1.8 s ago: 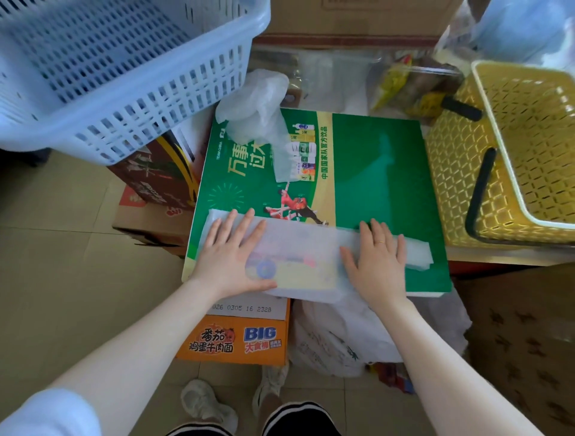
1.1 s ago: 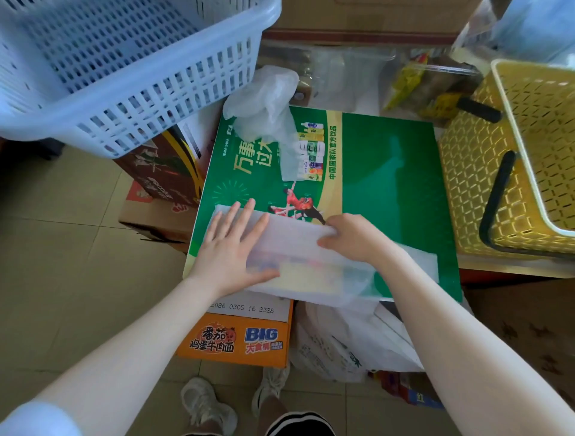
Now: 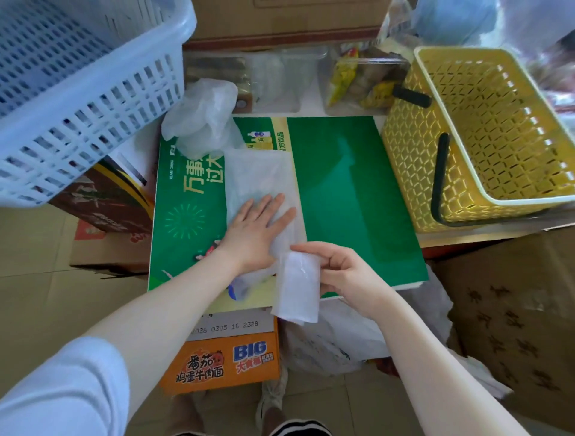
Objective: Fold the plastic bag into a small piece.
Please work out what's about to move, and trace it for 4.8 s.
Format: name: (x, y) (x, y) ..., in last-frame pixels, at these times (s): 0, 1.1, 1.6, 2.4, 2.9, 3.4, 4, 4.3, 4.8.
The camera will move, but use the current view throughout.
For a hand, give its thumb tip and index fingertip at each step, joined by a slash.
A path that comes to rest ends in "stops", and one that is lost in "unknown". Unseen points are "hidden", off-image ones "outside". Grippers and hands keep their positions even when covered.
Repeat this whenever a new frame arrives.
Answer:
translucent white plastic bag: (268, 225) (260, 201) (258, 201) (259, 213) (261, 198) (258, 200) (259, 210) (258, 204) (261, 203)
left hand: (280, 244)/(293, 203) (261, 233)/(257, 213) (250, 233)/(248, 212) (281, 209)/(288, 180) (261, 248)/(256, 211) (262, 251)/(247, 210) (262, 252)/(247, 210) (262, 254)/(248, 212) (249, 254)/(257, 222)
right hand: (315, 276)/(290, 256) (297, 191)/(299, 190) (277, 205)/(290, 210) (299, 226)/(307, 225) (278, 232)/(278, 217) (261, 216)/(282, 195) (260, 179)/(273, 154) (262, 212)/(278, 184) (286, 264)/(282, 231)

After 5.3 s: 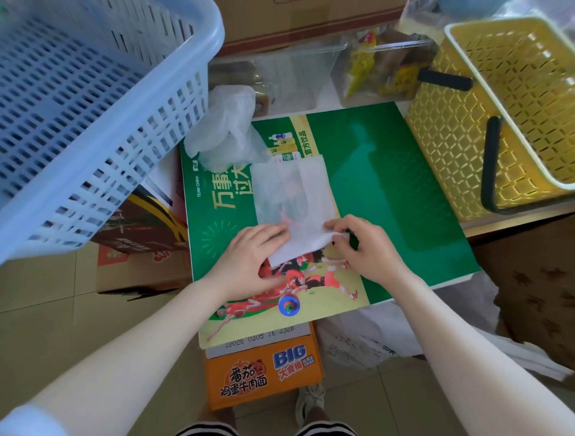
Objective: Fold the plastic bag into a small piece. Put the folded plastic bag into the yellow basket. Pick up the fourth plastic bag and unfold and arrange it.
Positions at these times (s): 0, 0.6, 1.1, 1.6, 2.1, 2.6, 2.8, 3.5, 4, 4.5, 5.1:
translucent white plastic bag: (294, 209) (299, 243) (297, 234) (300, 234) (292, 234) (295, 230) (294, 233) (352, 239) outside (496, 147) (539, 124)
left hand: (291, 273)/(290, 232) (270, 239)/(264, 250) (273, 227)/(257, 202) (296, 250)/(286, 212) (291, 260)/(278, 207) (290, 264)/(292, 214) (281, 267)/(275, 214) (322, 230)/(319, 237) (543, 63)/(538, 61) (440, 143)/(442, 145) (279, 157)/(271, 131)
right hand: (336, 237)/(332, 238) (337, 237)/(336, 251) (338, 212)/(337, 221) (335, 215)/(334, 204) (304, 235)/(311, 202) (299, 254)/(292, 225) (299, 270)/(306, 224) (391, 223)/(380, 207) outside (512, 147)/(516, 151) (353, 123)/(341, 130)

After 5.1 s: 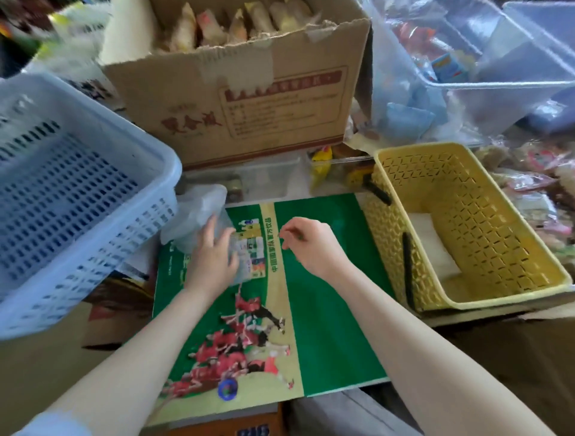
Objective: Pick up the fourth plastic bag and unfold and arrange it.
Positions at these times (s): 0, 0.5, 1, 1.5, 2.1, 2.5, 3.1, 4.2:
translucent white plastic bag: (199, 220) (213, 233) (236, 328) (243, 388) outside outside (248, 412) (252, 312)
left hand: (234, 249)/(231, 227) (204, 236)/(212, 221) (212, 320)/(224, 303) (191, 366)/(187, 374) (172, 411)/(176, 420) outside (181, 336)/(191, 338) (228, 250)/(230, 225)
right hand: (286, 232)/(279, 235) (264, 260)/(259, 262) (233, 291)/(231, 275) (279, 326)/(278, 332) (217, 386)/(235, 417) (284, 352)/(282, 369) (266, 412)/(290, 431) (263, 309)/(262, 282)

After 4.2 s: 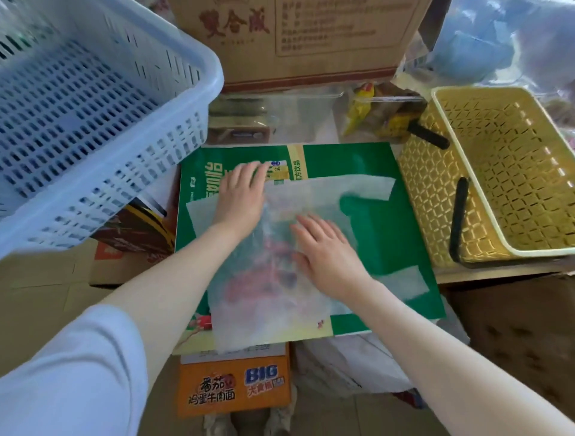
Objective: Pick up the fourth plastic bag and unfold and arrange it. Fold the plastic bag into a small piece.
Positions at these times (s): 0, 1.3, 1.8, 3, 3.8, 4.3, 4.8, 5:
translucent white plastic bag: (279, 256) (255, 274) (270, 266) (282, 274) (267, 314) (281, 295) (279, 291) (280, 290)
left hand: (258, 189)/(261, 162) (193, 337)/(227, 311) (185, 328)/(218, 298) (233, 369)/(226, 295) (187, 312)/(188, 296) (197, 288)/(187, 278) (260, 292)/(246, 249) (264, 294)/(254, 246)
right hand: (297, 251)/(295, 224) (266, 350)/(259, 342) (358, 329)/(344, 296) (274, 325)/(282, 288) (289, 312)/(289, 309) (293, 260)/(297, 262) (285, 251)/(292, 253) (289, 246)/(295, 250)

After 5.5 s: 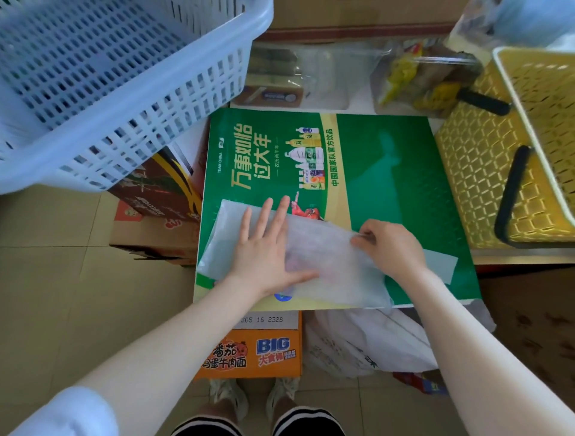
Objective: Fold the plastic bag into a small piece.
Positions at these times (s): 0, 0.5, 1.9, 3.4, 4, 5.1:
translucent white plastic bag: (314, 254) (310, 256) (310, 251) (309, 261) (302, 256) (288, 243)
left hand: (319, 268)/(288, 204) (349, 285)/(331, 217) (282, 275)/(290, 226) (346, 253)/(339, 215) (313, 295)/(307, 235) (312, 234)/(304, 201)
right hand: (354, 233)/(363, 236) (374, 239)/(390, 244) (322, 261)/(347, 226) (364, 300)/(357, 274) (340, 268)/(344, 274) (321, 211)/(325, 237)

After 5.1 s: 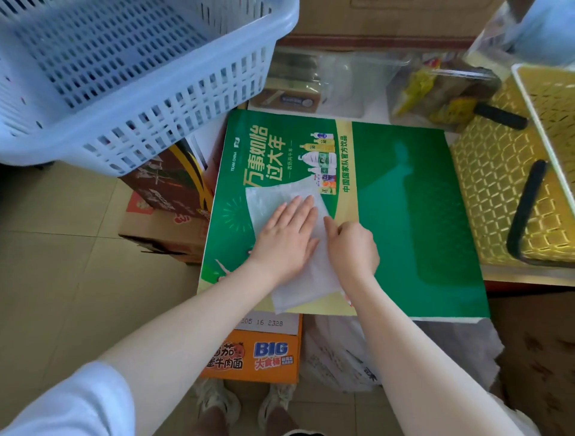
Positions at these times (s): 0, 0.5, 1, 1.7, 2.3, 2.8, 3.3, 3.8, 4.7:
translucent white plastic bag: (295, 243) (297, 241) (292, 234) (291, 239) (293, 237) (294, 238) (292, 226) (302, 252) (295, 250)
left hand: (320, 235)/(314, 203) (328, 232)/(312, 195) (320, 286)/(299, 227) (309, 295)/(277, 222) (308, 294)/(278, 215) (285, 310)/(279, 263) (288, 291)/(281, 254) (266, 245)/(262, 241) (300, 270)/(284, 214)
right hand: (330, 214)/(333, 240) (338, 236)/(341, 254) (316, 246)/(318, 223) (282, 225)/(291, 192) (303, 242)/(304, 219) (320, 297)/(323, 259) (336, 259)/(332, 255) (339, 230)/(343, 246) (307, 253)/(309, 225)

